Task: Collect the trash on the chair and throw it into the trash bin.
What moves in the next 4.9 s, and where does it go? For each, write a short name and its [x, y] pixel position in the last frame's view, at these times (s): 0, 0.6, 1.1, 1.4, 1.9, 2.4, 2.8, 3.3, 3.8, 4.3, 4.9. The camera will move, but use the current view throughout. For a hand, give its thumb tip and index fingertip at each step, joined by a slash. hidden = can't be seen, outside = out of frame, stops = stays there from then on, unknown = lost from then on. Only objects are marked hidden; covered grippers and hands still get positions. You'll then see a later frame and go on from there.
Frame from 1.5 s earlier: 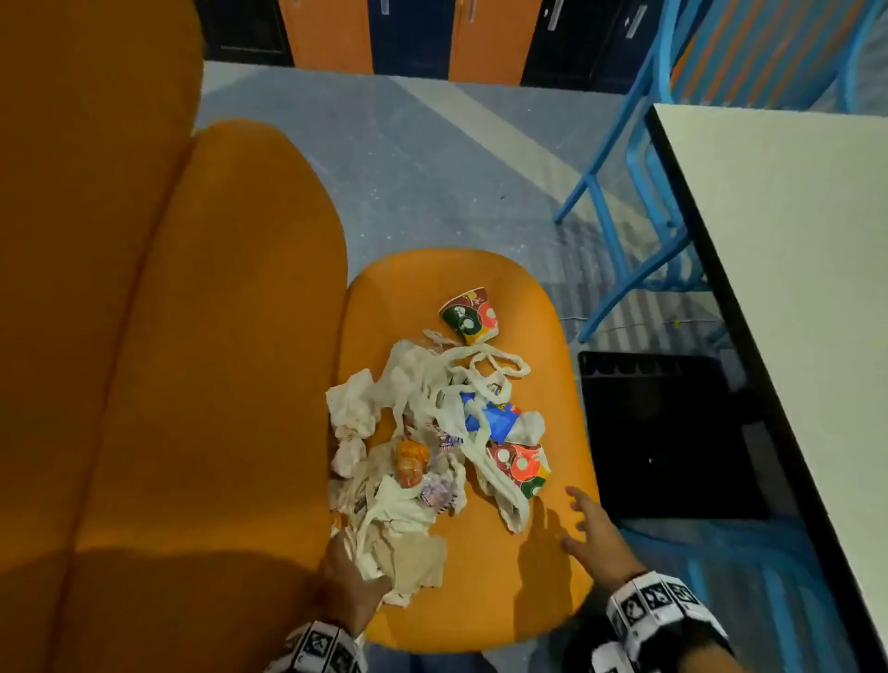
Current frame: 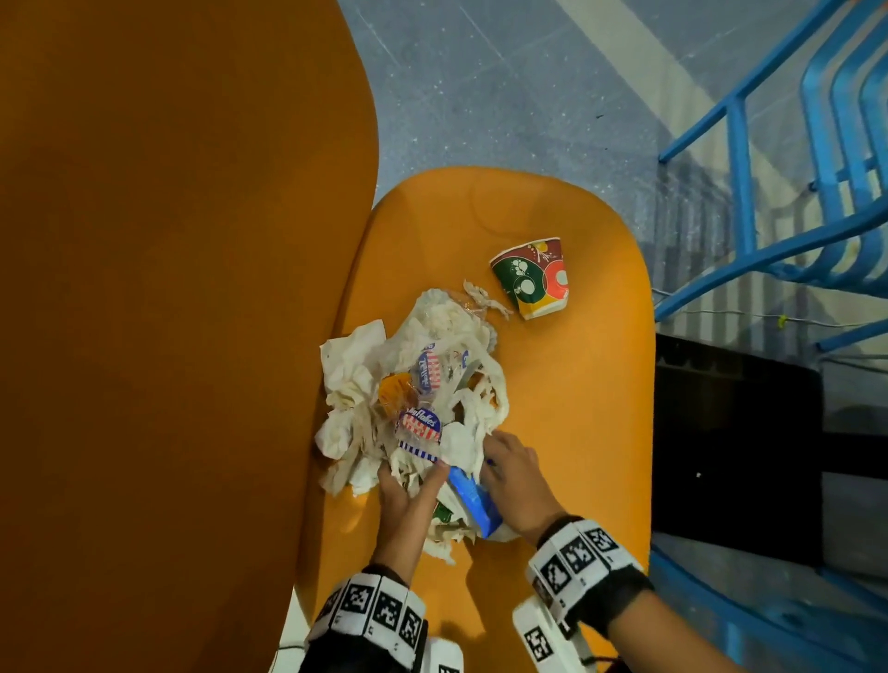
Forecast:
bundle of crumpled tissues and blue wrapper: [444, 423] [410, 427] [417, 393] [450, 438] [456, 469] [461, 504] [491, 568] outside outside outside outside
white tissue with clear striped wrapper: [352, 364] [359, 354] [367, 347] [366, 360] stops
small orange and clear wrapper: [397, 394] hidden hidden hidden [414, 380] stops
left hand: [449, 462]/[383, 450] [390, 483]/[338, 439] [403, 425]/[362, 395] [409, 462]/[395, 432] [412, 472]/[401, 449] [421, 523]/[405, 520] [441, 573]/[428, 578] outside outside outside outside
right hand: [483, 462]/[466, 468] [490, 383]/[486, 373] [478, 370]/[481, 356] [539, 418]/[531, 416] [512, 481]/[513, 459] [516, 524]/[524, 496] [527, 601]/[557, 579] outside outside outside outside

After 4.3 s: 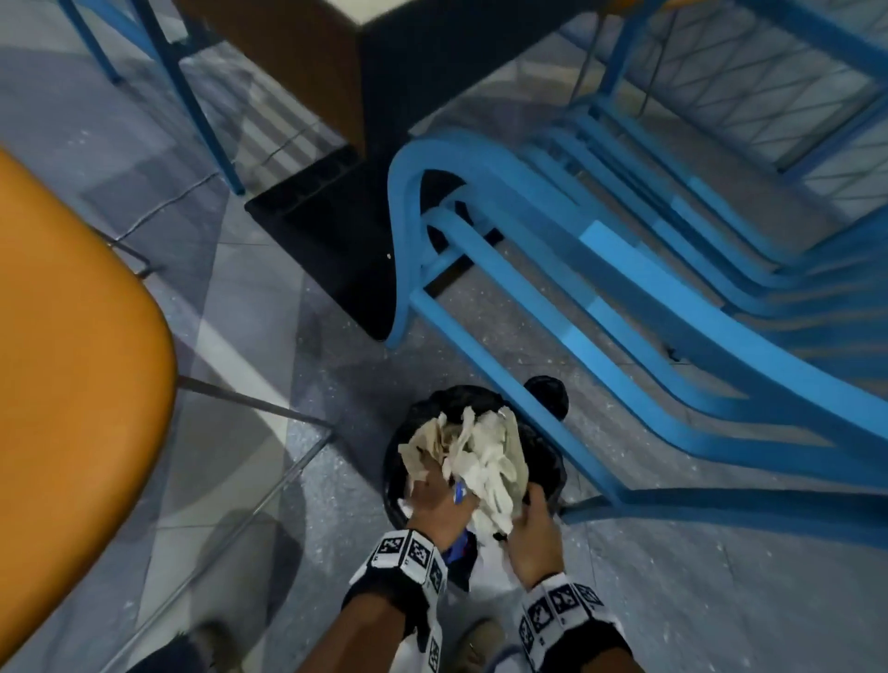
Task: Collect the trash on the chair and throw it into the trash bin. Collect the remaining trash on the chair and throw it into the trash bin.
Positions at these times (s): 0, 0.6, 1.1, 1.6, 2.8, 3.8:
bundle of crumpled tissues and blue wrapper: [472, 465] [453, 495] hidden hidden hidden hidden
left hand: [484, 491]/[435, 455] [428, 523]/[410, 459] outside outside outside outside
right hand: [516, 512]/[515, 485] [507, 490]/[508, 460] outside outside outside outside

